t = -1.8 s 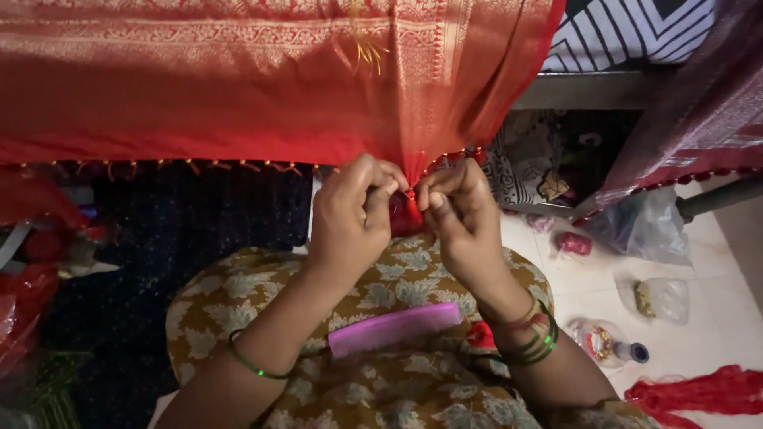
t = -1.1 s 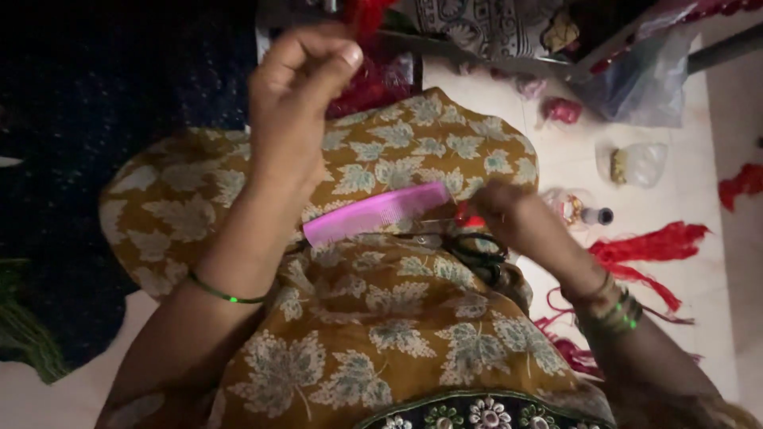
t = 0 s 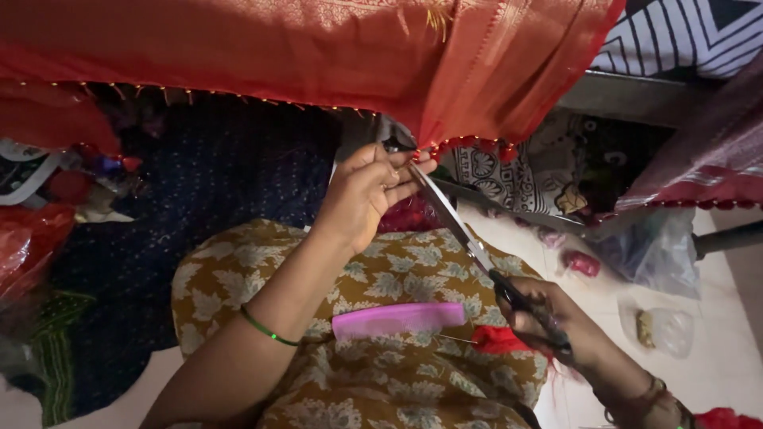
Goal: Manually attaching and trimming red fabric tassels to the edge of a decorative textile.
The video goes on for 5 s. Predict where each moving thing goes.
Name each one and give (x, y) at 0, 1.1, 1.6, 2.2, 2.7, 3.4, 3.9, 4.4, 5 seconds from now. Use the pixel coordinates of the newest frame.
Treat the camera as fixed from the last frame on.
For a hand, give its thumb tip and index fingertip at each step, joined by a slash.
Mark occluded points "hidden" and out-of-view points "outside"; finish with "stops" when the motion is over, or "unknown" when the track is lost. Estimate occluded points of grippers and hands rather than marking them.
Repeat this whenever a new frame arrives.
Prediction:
black-handled scissors: (479, 257) (510, 221) (485, 194) (493, 279) (496, 315) (501, 362) (542, 278) (530, 244) (516, 242)
red and gold saree with tassels: (340, 50) (335, 44) (351, 48) (353, 53) (364, 60) (350, 64) (352, 64) (366, 71) (358, 74)
left hand: (391, 170)/(391, 169) (407, 164)/(415, 167) (410, 172)/(409, 172) (400, 169)/(393, 133) (444, 148)/(440, 146) (447, 158)/(448, 152) (438, 169)/(434, 168) (430, 176)/(423, 179) (432, 176)/(425, 179)
right hand: (520, 320)/(517, 322) (524, 284)/(539, 255) (502, 252)/(529, 228) (522, 319)/(529, 309) unknown

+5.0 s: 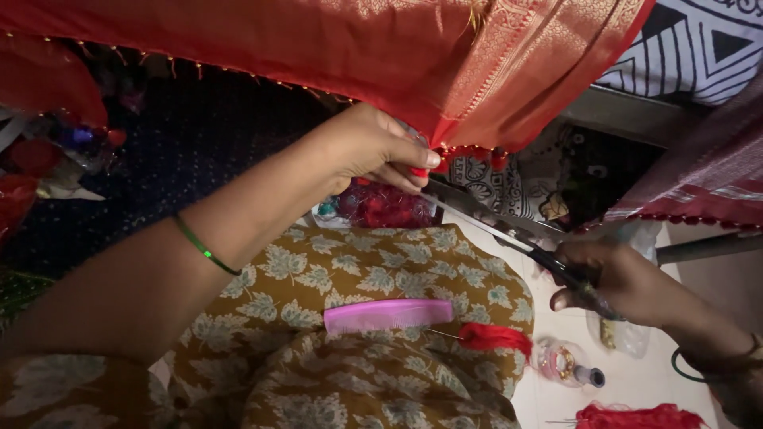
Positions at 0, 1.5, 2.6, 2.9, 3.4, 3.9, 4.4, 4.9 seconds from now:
black-handled scissors: (510, 234) (512, 232) hidden hidden hidden (436, 355) stops
red and gold saree with tassels: (364, 48) (367, 40) outside outside (404, 62) (426, 50) (396, 32) (426, 20)
right hand: (551, 308)/(543, 275) (546, 302)/(549, 269) outside outside unknown

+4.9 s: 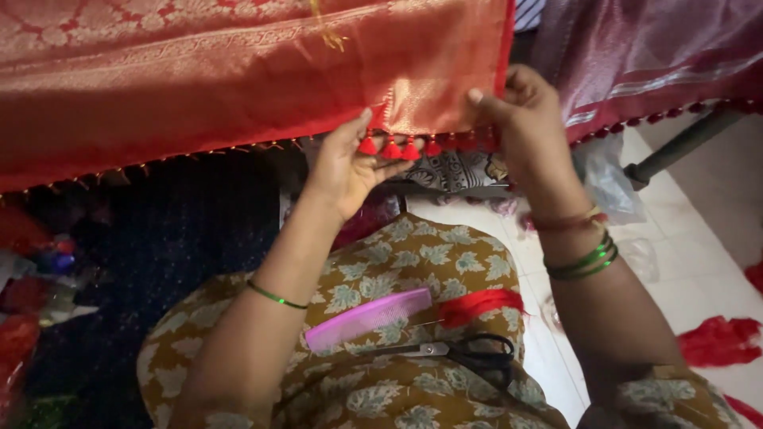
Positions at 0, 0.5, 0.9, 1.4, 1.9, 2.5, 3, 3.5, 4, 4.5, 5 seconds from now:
black-handled scissors: (435, 349) (435, 349) (440, 365) (482, 371) (523, 264) (511, 187) (512, 200) (512, 194) (513, 201) (514, 222) (512, 186)
red and gold saree with tassels: (262, 69) (270, 73) (278, 74) (251, 82) (254, 92) stops
left hand: (366, 115)/(379, 130) (396, 144)/(390, 134) (393, 131)/(395, 141) (365, 113)/(385, 125) (388, 148)/(393, 148) (399, 163)/(397, 165) (400, 165)/(398, 167) (404, 170)/(401, 172) (403, 165)/(401, 167) (380, 124)/(393, 146) (397, 166)/(395, 170)
right hand: (473, 93)/(478, 85) (475, 173)/(482, 155) (473, 382)/(462, 361) (507, 402)/(501, 379) (579, 309)/(579, 307) (589, 219)/(560, 191) (560, 242)/(559, 221) (562, 241)/(559, 212) (562, 245)/(553, 205) (567, 264)/(567, 232) (572, 227)/(572, 202)

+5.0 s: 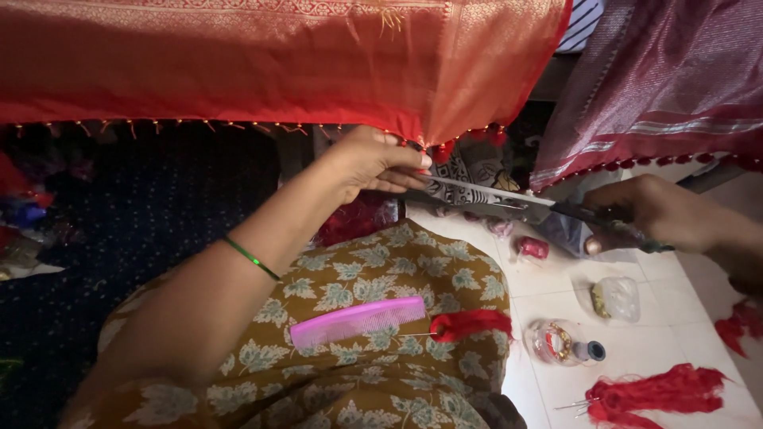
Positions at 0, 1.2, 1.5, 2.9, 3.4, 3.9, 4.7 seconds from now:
black-handled scissors: (533, 200) (432, 369) (442, 360) stops
pink plastic comb: (358, 321) (358, 321) (358, 321) (372, 293) (362, 313) (667, 289) (489, 286)
red thread bundle on a needle: (471, 323) (471, 323) (471, 323) (314, 250) hidden hidden (416, 304)
red and gold saree with tassels: (300, 57) (349, 94) stops
left hand: (425, 160)/(420, 165) (395, 154)/(396, 153) (337, 205)/(341, 204) (264, 199)/(266, 208) unknown
right hand: (584, 251)/(585, 226) (460, 390)/(455, 378) (505, 354)/(493, 329) (364, 321)/(355, 311) (368, 326)/(353, 292) (640, 307)/(677, 305) (519, 323)/(525, 302)

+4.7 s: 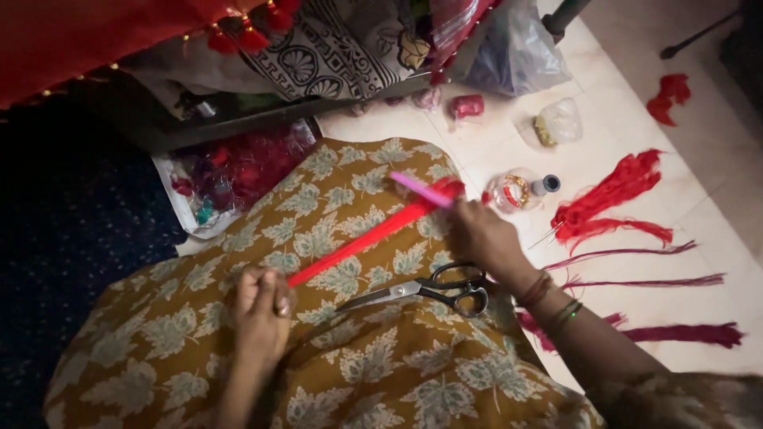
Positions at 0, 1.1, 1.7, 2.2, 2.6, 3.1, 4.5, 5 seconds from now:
pink plastic comb: (432, 194) (458, 153) (442, 166) (390, 218) (397, 207) (481, 155) (373, 302) (373, 302)
red thread bundle on a needle: (372, 236) (382, 236) (375, 237) (362, 247) (361, 244) (357, 243) (237, 21) (198, 136)
left hand: (272, 273)/(280, 277) (284, 287)/(288, 288) (283, 292)/(288, 296) (264, 293)/(266, 299) (256, 296)/(260, 297) (246, 301)/(250, 302) (197, 125)/(231, 148) outside
right hand: (471, 218)/(470, 196) (470, 198)/(474, 185) (458, 200)/(460, 186) (439, 231)/(432, 212) (450, 233)/(436, 210) (490, 191)/(489, 176) unknown

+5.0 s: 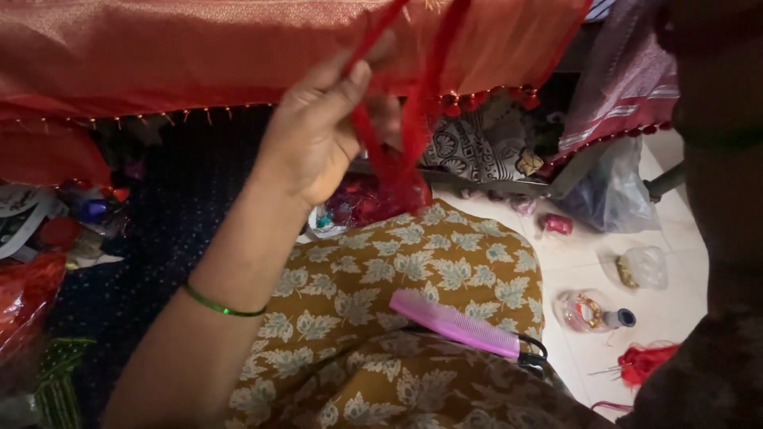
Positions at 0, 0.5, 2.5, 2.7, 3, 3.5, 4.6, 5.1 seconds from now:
pink plastic comb: (455, 325) (455, 325) (455, 325) (455, 325) (455, 325) (455, 325) (496, 259) (547, 265)
red thread bundle on a needle: (405, 143) (445, 115) hidden (614, 157) (509, 201) (475, 242) (485, 265) (479, 279)
left hand: (367, 78)/(385, 70) (422, 121)/(427, 84) (435, 237)/(434, 226) (421, 162)/(419, 152) (493, 208)/(502, 187) (401, 206)/(407, 205) (397, 255)/(408, 257) (386, 270)/(389, 276)

